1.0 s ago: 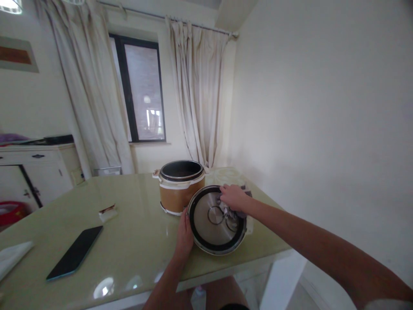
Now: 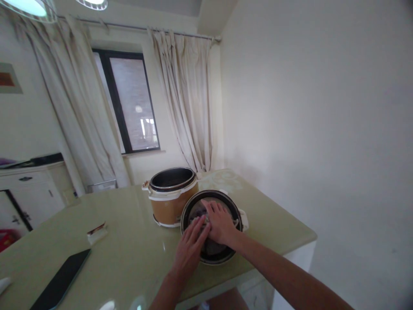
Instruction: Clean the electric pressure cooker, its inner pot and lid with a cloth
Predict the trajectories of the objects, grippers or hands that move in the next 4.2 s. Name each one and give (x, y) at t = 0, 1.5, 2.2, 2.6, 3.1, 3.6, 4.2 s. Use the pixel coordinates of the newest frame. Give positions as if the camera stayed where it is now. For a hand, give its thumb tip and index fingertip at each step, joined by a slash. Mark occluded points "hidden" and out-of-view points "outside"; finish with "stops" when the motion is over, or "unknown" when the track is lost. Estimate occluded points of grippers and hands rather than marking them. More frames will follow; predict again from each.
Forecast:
grey-purple patterned cloth: (205, 220) (214, 238) (222, 228) (210, 234) (223, 219) (211, 233) (226, 222)
left hand: (196, 238)/(206, 221) (213, 249)/(216, 228) (223, 229)/(223, 212) (210, 236)/(213, 216) (223, 218)/(222, 203) (209, 238)/(216, 220) (229, 222)/(226, 206)
right hand: (204, 225)/(202, 201) (236, 219)/(235, 215) stops

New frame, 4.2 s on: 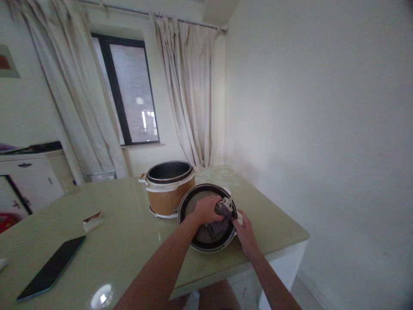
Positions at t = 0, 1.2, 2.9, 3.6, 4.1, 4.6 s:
round pressure cooker lid: (208, 218) (208, 219) (225, 182) stops
grey-purple patterned cloth: (220, 217) (208, 231) (178, 220) (204, 220) stops
orange inner pot with black interior: (170, 178) (170, 178) (170, 178) (170, 178) (171, 176) (169, 169)
left hand: (223, 218)/(222, 202) (209, 233)/(214, 220) (173, 226)/(172, 213) (203, 233)/(203, 208) (181, 178)/(175, 182) (173, 166)/(170, 167)
right hand: (231, 216)/(231, 210) (231, 216)/(231, 212) (229, 188)/(236, 190) (203, 209)/(199, 203) (215, 200)/(214, 202) (216, 200)/(215, 201)

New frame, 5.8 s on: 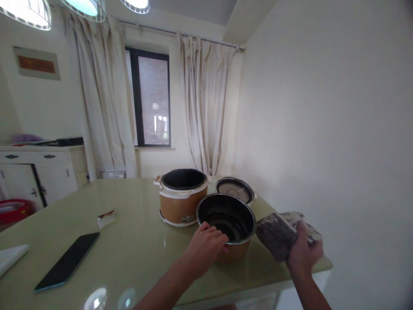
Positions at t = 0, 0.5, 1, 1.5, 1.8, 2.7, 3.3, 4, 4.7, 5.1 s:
grey-purple patterned cloth: (285, 234) (259, 235) (250, 227) (248, 216) (225, 193) (211, 198) (216, 210) (217, 204) (203, 202) (207, 199)
orange inner pot with black interior: (226, 226) (220, 229) (215, 227) (205, 225) (205, 232) stops
left hand: (230, 250)/(223, 247) (223, 254)/(216, 251) (214, 246)/(211, 245) (204, 245)/(203, 241) (217, 213)/(213, 198) (204, 199)/(202, 181) (208, 203)/(207, 185) (205, 217)/(202, 211) (197, 178)/(197, 176) (200, 175)/(199, 173)
right hand: (299, 222)/(301, 224) (263, 219)/(266, 218) (254, 214)/(256, 214) (261, 200)/(257, 199) (244, 174)/(238, 171) (213, 203)/(214, 193) (218, 195)/(216, 191) (231, 181)/(228, 177) (224, 218)/(221, 204) (200, 200)/(203, 184)

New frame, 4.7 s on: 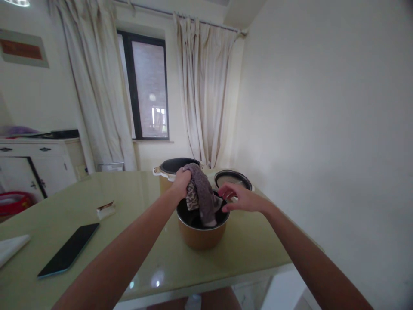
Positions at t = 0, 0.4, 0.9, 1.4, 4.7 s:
grey-purple patterned cloth: (201, 194) (205, 191) (204, 192) (211, 191) hidden
left hand: (195, 170)/(195, 168) (198, 167)/(197, 166) (204, 170)/(202, 173) (205, 170)/(209, 178) (215, 230)/(209, 200)
right hand: (222, 210)/(219, 195) (198, 191)/(201, 176) (208, 183)/(210, 175) (206, 186)/(208, 178) unknown

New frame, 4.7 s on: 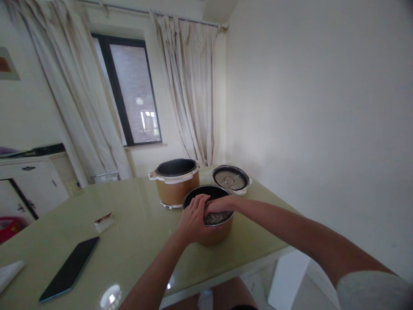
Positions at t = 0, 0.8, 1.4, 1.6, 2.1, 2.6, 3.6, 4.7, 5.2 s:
grey-purple patterned cloth: hidden (222, 205) (219, 219) (222, 217) (219, 217) (215, 219) (217, 219) (215, 211) (214, 206)
left hand: (219, 226)/(210, 197) (217, 223)/(206, 204) (212, 230)/(207, 210) (213, 234)/(210, 208) (205, 240)/(203, 219) (201, 248)/(198, 226) (203, 247)/(195, 231) (212, 249)/(199, 239) (215, 253)/(203, 245)

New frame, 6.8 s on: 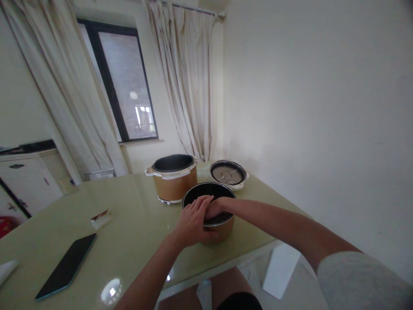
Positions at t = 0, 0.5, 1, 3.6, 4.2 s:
grey-purple patterned cloth: hidden (204, 185) (211, 213) hidden (218, 190)
orange inner pot with black interior: (209, 213) (208, 211) (211, 212) (209, 222) (210, 219)
left hand: (216, 234)/(212, 199) (218, 233)/(205, 228) (219, 233)/(210, 214) (186, 203)/(193, 190) (184, 203)/(189, 190)

